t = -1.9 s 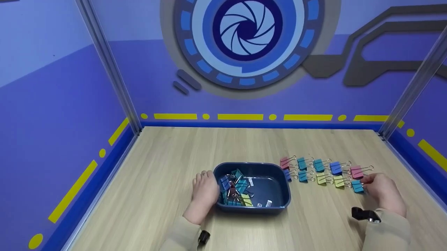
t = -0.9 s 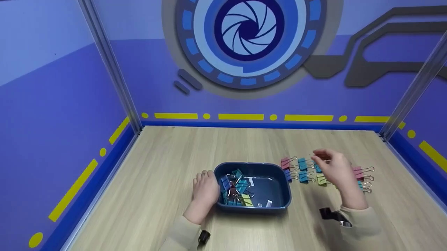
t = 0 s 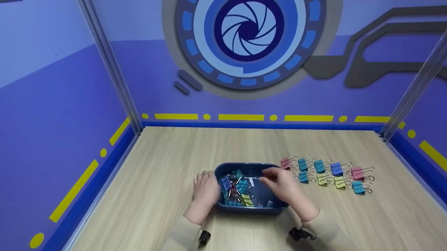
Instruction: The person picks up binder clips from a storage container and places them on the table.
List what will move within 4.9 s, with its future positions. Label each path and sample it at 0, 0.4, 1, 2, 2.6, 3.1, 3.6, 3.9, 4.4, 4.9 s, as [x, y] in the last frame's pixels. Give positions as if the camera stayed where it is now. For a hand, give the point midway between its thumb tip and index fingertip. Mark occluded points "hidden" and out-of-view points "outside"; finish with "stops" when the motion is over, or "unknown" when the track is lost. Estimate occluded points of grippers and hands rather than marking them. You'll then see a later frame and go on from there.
teal binder clip: [242, 186] [242, 186] [241, 187] [257, 176] [291, 170] [294, 187] stops
right hand: [263, 178] [252, 188] [248, 190] [265, 176] [298, 171] [302, 186] [301, 191] [302, 191] [299, 179] [263, 188]

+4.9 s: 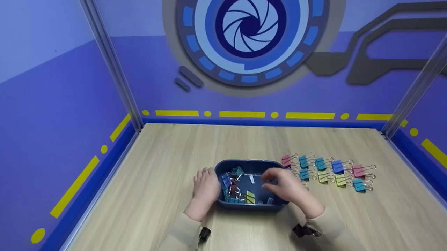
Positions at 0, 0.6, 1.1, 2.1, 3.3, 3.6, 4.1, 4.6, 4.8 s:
yellow binder clip: [250, 197] [254, 196] [257, 194] [257, 194] [303, 174] [315, 182] [316, 190] stops
right hand: [264, 185] [245, 195] [264, 183] [264, 193] [310, 175] [323, 184] [323, 190] stops

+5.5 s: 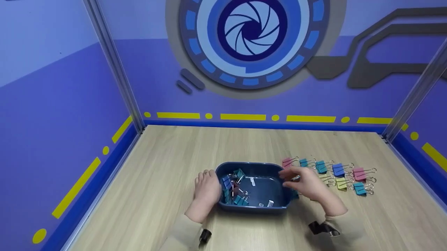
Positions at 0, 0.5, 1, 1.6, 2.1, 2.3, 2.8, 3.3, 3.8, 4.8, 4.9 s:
teal binder clip: [240, 201] [240, 201] [240, 201] [244, 201] [253, 198] [257, 193] [279, 182] [309, 177] [335, 188] [335, 196] [335, 196]
right hand: [284, 181] [257, 192] [250, 199] [252, 202] [258, 197] [263, 193] [286, 182] [316, 177] [340, 188] [341, 195] [341, 196]

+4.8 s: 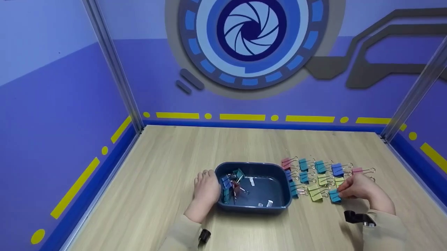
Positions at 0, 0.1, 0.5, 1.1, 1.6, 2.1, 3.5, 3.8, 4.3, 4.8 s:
pink binder clip: [237, 188] [237, 188] [237, 188] [237, 188] [237, 188] [237, 188] [248, 192] [248, 192] [249, 191] [258, 184]
right hand: [341, 195] [340, 196] [339, 195] [317, 172] [268, 184] [238, 203] [254, 188] [252, 192] [254, 190] [265, 184]

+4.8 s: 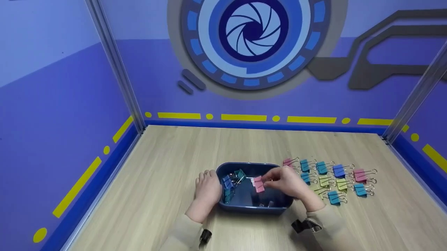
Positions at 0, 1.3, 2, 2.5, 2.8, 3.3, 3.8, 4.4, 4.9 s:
pink binder clip: [259, 184] [351, 192] [354, 202] stops
right hand: [266, 184] [356, 192] [360, 202] unknown

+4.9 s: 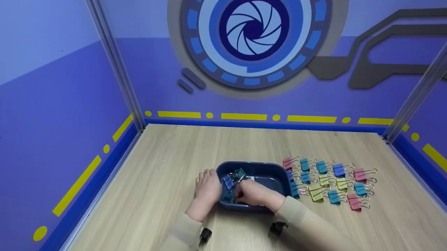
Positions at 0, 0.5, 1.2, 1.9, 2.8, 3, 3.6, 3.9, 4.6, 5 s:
teal binder clip: [229, 197] [239, 192] [246, 196] [246, 195] [250, 192] [252, 188] [283, 183] [301, 189] [297, 205] [298, 206]
right hand: [240, 202] [252, 192] [253, 189] [252, 194] [255, 191] [258, 189] [290, 183] [307, 189] [304, 206] [304, 200]

